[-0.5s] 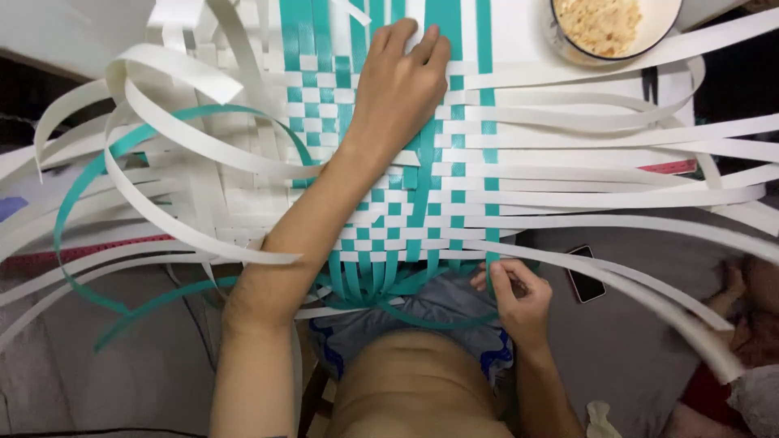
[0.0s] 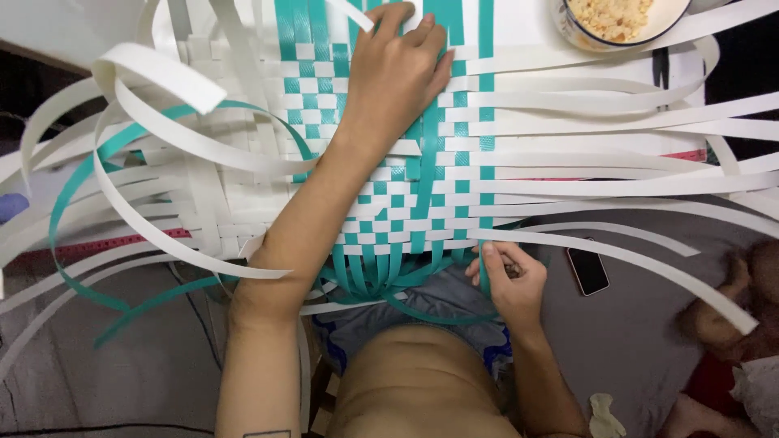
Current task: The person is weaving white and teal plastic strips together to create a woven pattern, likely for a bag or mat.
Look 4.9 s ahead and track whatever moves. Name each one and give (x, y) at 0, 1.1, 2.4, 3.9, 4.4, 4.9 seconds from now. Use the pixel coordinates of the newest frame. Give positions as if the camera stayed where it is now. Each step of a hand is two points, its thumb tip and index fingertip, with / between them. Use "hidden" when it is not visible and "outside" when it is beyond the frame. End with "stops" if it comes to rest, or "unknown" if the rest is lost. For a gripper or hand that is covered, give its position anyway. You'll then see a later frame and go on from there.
teal plastic strip: (486, 224) (482, 223) (472, 224) (471, 198) stops
left hand: (447, 46)/(435, 38) (468, 104)/(480, 91) (485, 150)/(514, 66) (478, 150)/(512, 64) stops
right hand: (485, 246)/(472, 255) (484, 251)/(470, 259) (470, 254)/(461, 265) (465, 258)/(468, 224) (464, 257)/(466, 226) (460, 256)/(462, 229)

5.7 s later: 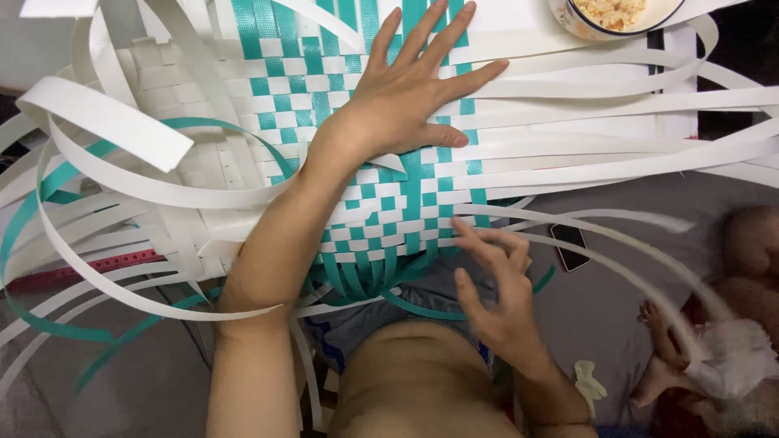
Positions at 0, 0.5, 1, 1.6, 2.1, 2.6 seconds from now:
teal plastic strip: (478, 197) (479, 218) (465, 219) stops
left hand: (462, 140)/(505, 58) (462, 139)/(501, 61) (468, 138)/(495, 69) (485, 137)/(501, 51) (474, 138)/(501, 46) (473, 138)/(499, 46)
right hand: (459, 270)/(457, 235) (485, 256)/(486, 245) (465, 252)/(455, 258) (461, 252)/(453, 258) (456, 251)/(448, 252) (453, 246)/(450, 255)

